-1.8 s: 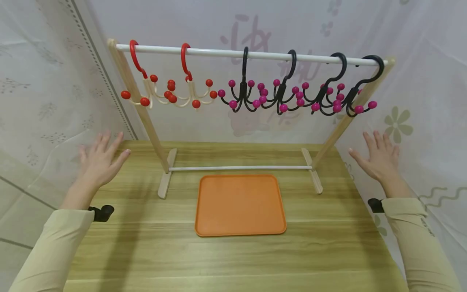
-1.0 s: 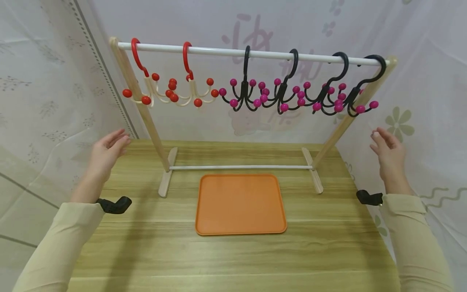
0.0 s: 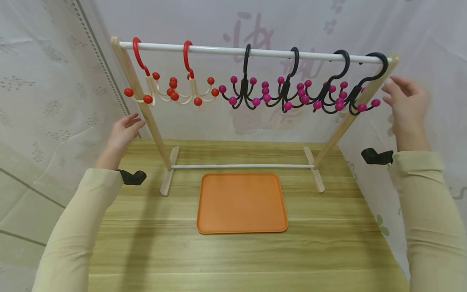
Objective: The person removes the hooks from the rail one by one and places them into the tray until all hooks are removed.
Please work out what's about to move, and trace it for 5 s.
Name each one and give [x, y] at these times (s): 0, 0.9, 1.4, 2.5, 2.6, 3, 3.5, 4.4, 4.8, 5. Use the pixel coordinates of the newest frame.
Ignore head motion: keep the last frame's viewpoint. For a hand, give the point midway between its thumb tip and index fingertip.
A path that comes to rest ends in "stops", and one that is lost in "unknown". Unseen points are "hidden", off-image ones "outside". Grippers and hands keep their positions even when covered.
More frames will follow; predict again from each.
black hook with pink ball tips: [355, 92] [354, 92] [356, 92] [367, 86] [369, 86] [375, 95] [359, 116] [304, 158] [275, 169] [262, 173]
left hand: [133, 115] [139, 113] [143, 112] stops
right hand: [384, 76] [374, 68] [375, 68] [397, 57] [402, 57] [410, 67] [383, 97] [313, 146] [281, 160] [268, 165]

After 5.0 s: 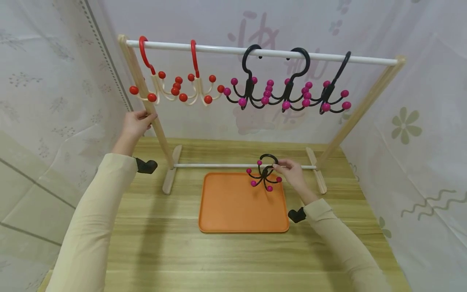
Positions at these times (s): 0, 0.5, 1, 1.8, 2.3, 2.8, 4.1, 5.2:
black hook with pink ball tips: [265, 173] [239, 180] [224, 181] [219, 182] stops
right hand: [271, 165] [241, 171] [224, 173] [219, 175] [221, 175] [244, 162] [341, 108] [338, 71]

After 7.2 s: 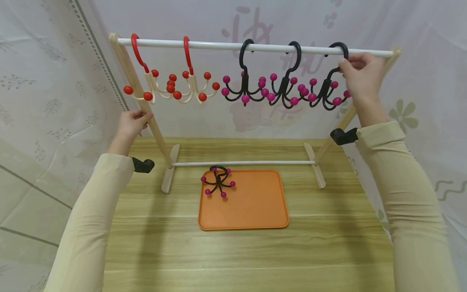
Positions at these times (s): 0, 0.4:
black hook with pink ball tips: [325, 87] [335, 79]
right hand: [338, 57] [354, 49]

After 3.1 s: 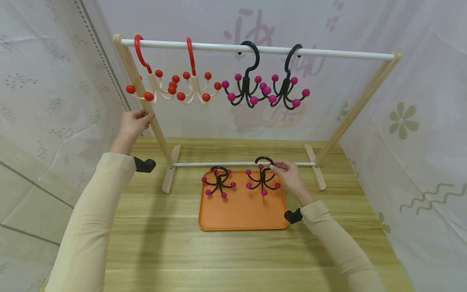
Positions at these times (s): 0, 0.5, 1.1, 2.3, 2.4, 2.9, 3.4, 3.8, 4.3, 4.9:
black hook with pink ball tips: [263, 175] [250, 180] [243, 180] stops
right hand: [267, 166] [252, 171] [244, 172] [251, 168] [255, 164] [272, 138] [290, 100] [294, 71] [281, 67] [298, 62]

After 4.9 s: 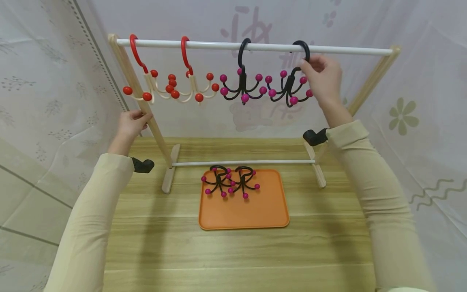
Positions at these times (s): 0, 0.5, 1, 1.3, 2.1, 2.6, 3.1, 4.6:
black hook with pink ball tips: [290, 83] [290, 82] [295, 76] [298, 77] [298, 117] [287, 142] [279, 162] [267, 182]
right hand: [296, 59] [299, 56] [307, 47] [311, 50] [306, 97] [293, 129] [284, 151] [271, 176]

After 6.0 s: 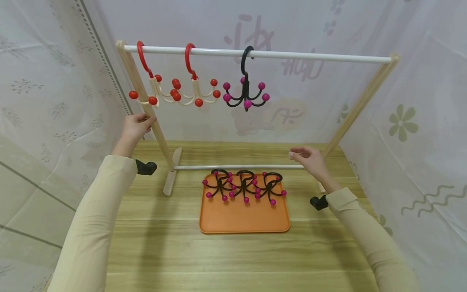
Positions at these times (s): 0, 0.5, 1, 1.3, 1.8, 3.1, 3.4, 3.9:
black hook with pink ball tips: [246, 88] [246, 88] [246, 88] [246, 88] [246, 88] [255, 89] [258, 82] [266, 80]
right hand: [286, 152] [285, 119] [274, 95] [265, 86] [246, 76] [253, 63] [258, 57] [272, 52]

